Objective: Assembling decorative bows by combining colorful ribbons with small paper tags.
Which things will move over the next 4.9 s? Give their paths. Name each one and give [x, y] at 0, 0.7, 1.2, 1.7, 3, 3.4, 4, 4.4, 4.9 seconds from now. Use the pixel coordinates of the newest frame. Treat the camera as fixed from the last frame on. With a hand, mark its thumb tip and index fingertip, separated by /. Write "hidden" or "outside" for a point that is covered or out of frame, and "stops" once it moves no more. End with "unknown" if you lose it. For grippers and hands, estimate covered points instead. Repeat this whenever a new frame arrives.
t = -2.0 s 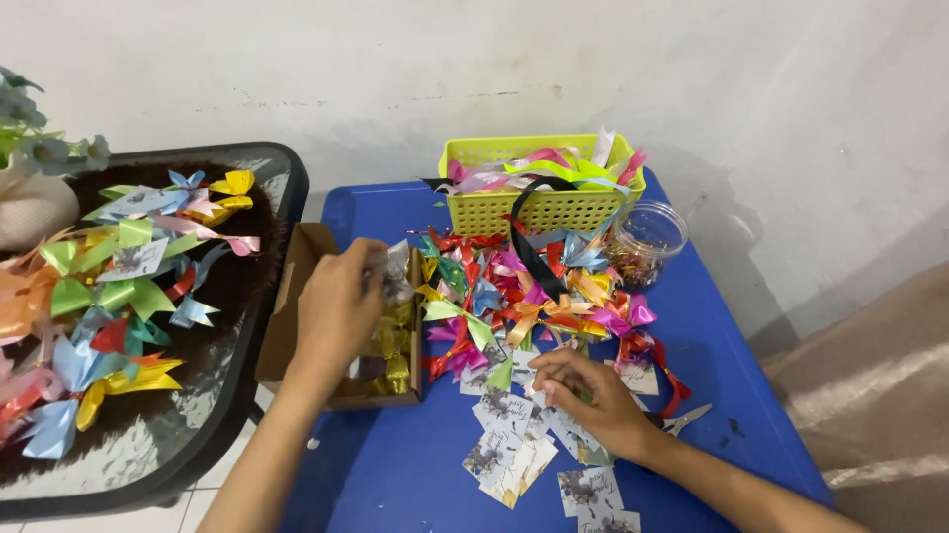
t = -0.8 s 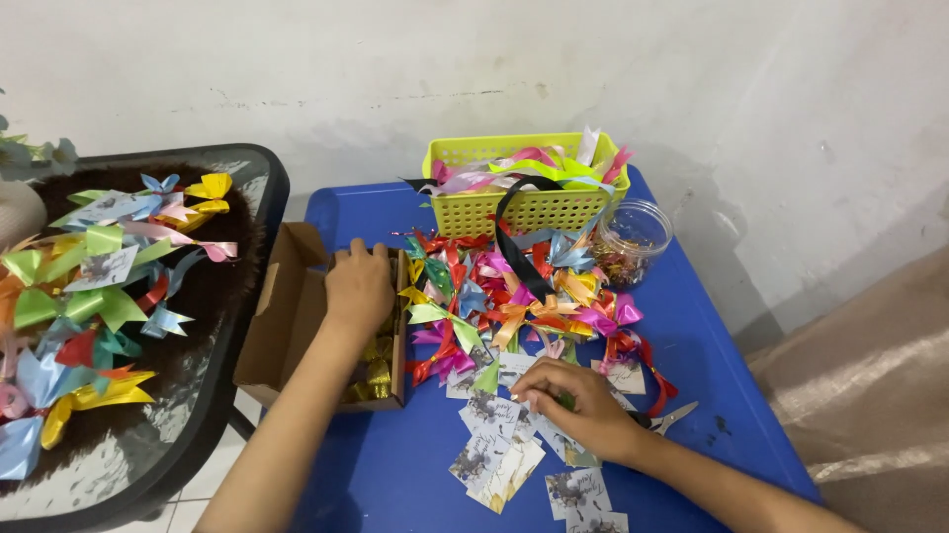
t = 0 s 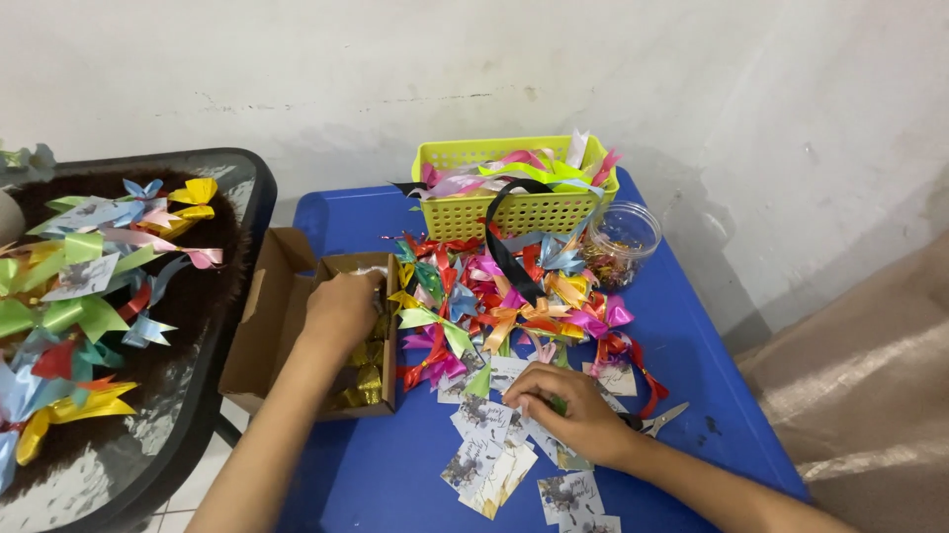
silver bow with paper tag: [372, 278] [350, 292] stops
sheer silver ribbon: hidden hidden hidden hidden [450, 351] [496, 397] [500, 395] [500, 426] [507, 429]
left hand: [349, 303]/[379, 285] [539, 461]/[552, 419] [512, 426]/[515, 367] [515, 436]/[539, 400] [512, 442]/[504, 421] [493, 400]/[500, 405] [484, 394]/[483, 408] [510, 426]/[508, 428] [504, 425]/[503, 431]
right hand: [519, 397]/[505, 402] [516, 406]/[528, 416] [523, 320]/[518, 320] [464, 177]/[487, 206] [509, 376]/[490, 346] [516, 400]/[506, 402] [535, 385]/[540, 398] [505, 438]/[495, 419] [515, 432]/[534, 452]

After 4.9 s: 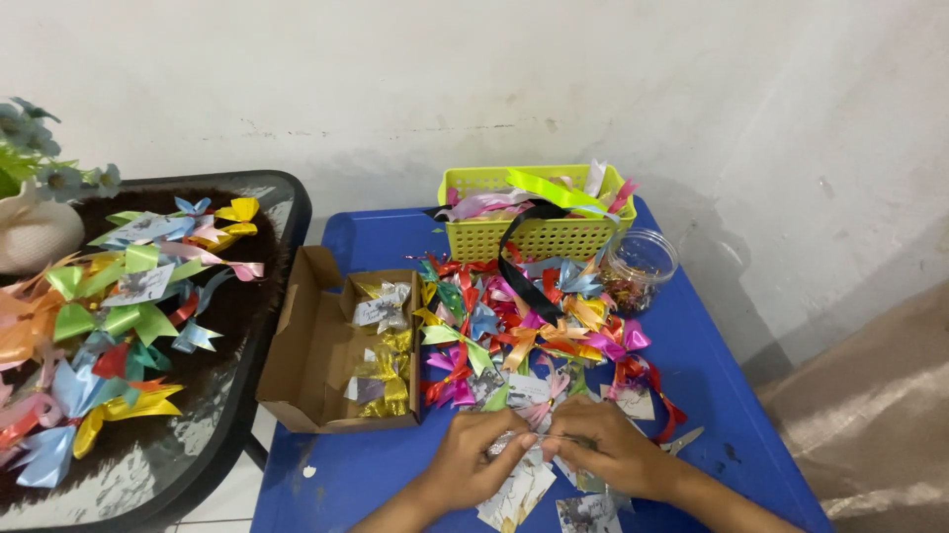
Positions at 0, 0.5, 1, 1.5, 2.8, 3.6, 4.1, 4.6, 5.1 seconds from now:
sheer silver ribbon: [534, 441] [533, 404] [552, 379] [534, 371] [532, 404] stops
left hand: [532, 436]/[530, 444] [508, 409]/[512, 425] [508, 408]/[509, 407] [490, 380]/[492, 378] [522, 410]/[509, 405] [523, 413]/[522, 407] [525, 418]/[522, 413] [530, 428]/[526, 419] [529, 418]/[520, 423]
right hand: [542, 444]/[560, 465] [571, 382]/[560, 406] [604, 342]/[591, 355] [576, 384]/[577, 385] [551, 404]/[547, 403] [550, 409]/[559, 414] [545, 418]/[545, 418] stops

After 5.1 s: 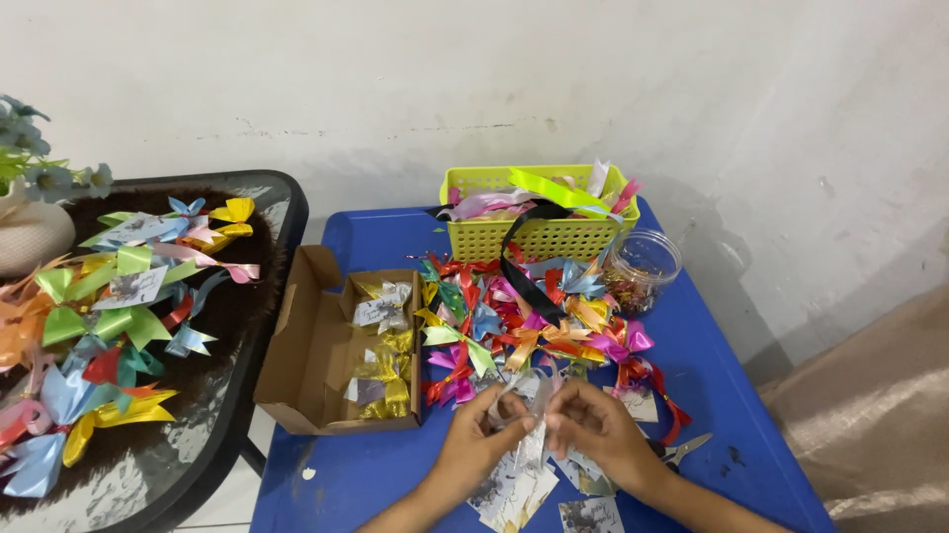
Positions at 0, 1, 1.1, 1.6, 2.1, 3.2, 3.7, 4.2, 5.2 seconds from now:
sheer silver ribbon: [535, 413] [536, 424] [536, 424] [537, 424] [538, 422] [536, 427] [533, 445] [532, 448] [540, 445]
left hand: [532, 420]/[523, 425] [536, 420]/[519, 421] [535, 423]/[523, 423] [540, 428]/[527, 423] [540, 431]/[534, 429] [547, 440]/[547, 414] [542, 441]/[543, 440] [547, 440]/[544, 441] [529, 433]/[547, 432]

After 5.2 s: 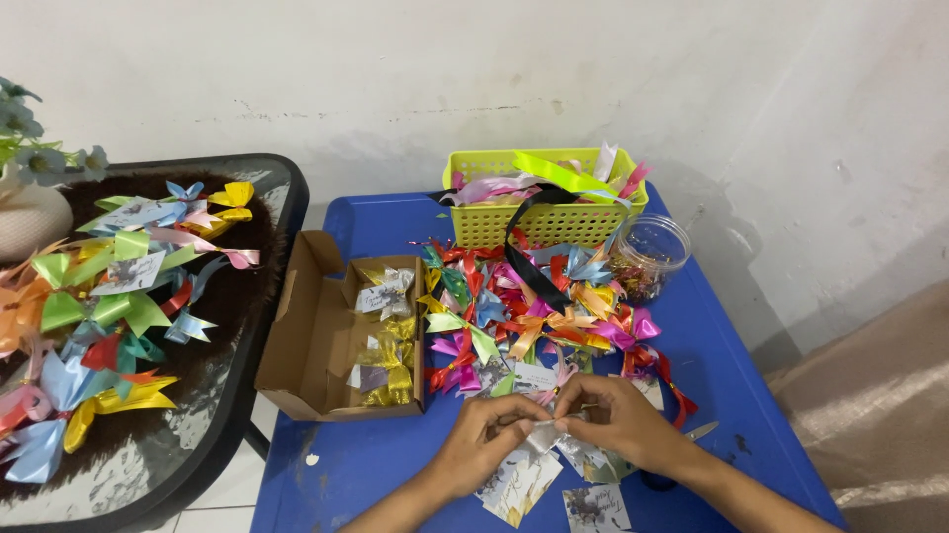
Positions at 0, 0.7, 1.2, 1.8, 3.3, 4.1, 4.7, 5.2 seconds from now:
sheer silver ribbon: [543, 434] [551, 426] [558, 429] [549, 407] [560, 442] [559, 424] stops
left hand: [531, 422]/[550, 421] [545, 423]/[545, 426] [559, 434]/[561, 437] [538, 407]/[540, 407] [559, 431]/[560, 424] [551, 424]/[547, 427] [545, 419]/[541, 421] [543, 416]/[537, 419]
right hand: [552, 420]/[554, 423] [556, 419]/[547, 393] [551, 426]/[540, 410] [546, 433]/[539, 363] [551, 417]/[554, 421] [559, 397]/[540, 401] [625, 261]/[614, 256] [645, 247]/[634, 254]

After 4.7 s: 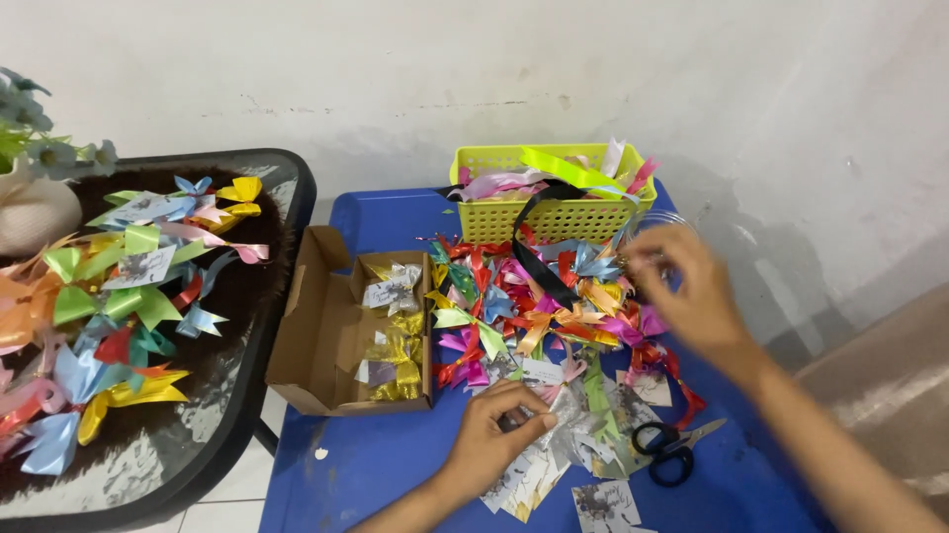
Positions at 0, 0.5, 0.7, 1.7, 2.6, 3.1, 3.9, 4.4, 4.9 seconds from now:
sheer silver ribbon: [572, 423] [567, 419] [566, 417] [565, 415] [559, 413] [544, 392] [556, 397] [536, 393] [535, 388]
gold twist tie: hidden hidden hidden hidden [655, 214] [561, 400] [555, 421] [550, 406] [554, 396]
left hand: [554, 417]/[550, 419] [552, 415]/[546, 417] [551, 414]/[547, 417] [550, 411]/[546, 415] [548, 407]/[544, 409] [527, 388]/[527, 391] [542, 402]/[540, 405] [525, 387]/[527, 391] [518, 382]/[517, 388]
right hand: [635, 259]/[625, 254] [653, 245]/[641, 252] [642, 254]/[643, 254] [646, 230]/[642, 235] [668, 212]/[655, 210] [575, 410]/[561, 400] [554, 420]/[545, 404] [563, 430]/[545, 407] [577, 405]/[566, 402]

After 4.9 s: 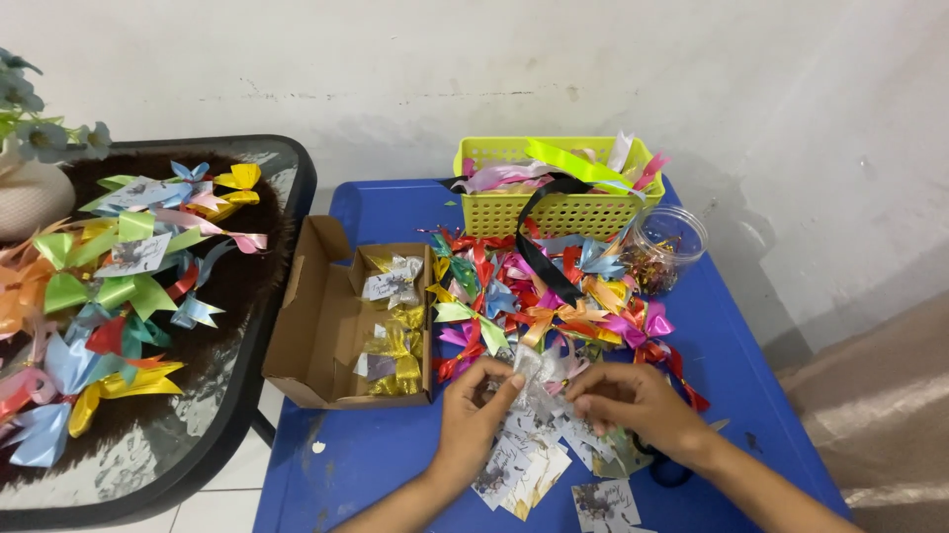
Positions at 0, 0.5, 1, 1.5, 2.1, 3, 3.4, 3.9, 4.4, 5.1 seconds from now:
sheer silver ribbon: [537, 385] [550, 387] [557, 397] [557, 407] [557, 406] [546, 392] [547, 389] [559, 404] [560, 408] [573, 435]
gold twist tie: [556, 394] [557, 404] [556, 406] [547, 407] [556, 410] [541, 393] [545, 395] [544, 402] [548, 411] [556, 423]
left hand: [520, 379]/[518, 384] [533, 393]/[533, 398] [540, 398]/[537, 402] [553, 410]/[546, 417] [551, 410]/[543, 418] [532, 391]/[533, 389] [529, 390]/[530, 390] [541, 403]/[545, 400] [546, 407]/[547, 403] [556, 424]/[558, 424]
right hand: [579, 403]/[568, 400] [570, 414]/[568, 412] [576, 414]/[584, 414] [568, 410]/[573, 409] [561, 417]/[561, 414] [560, 412]/[553, 397] [562, 405]/[557, 408] [557, 419]/[550, 411] [564, 417]/[555, 418] [565, 416]/[556, 419]

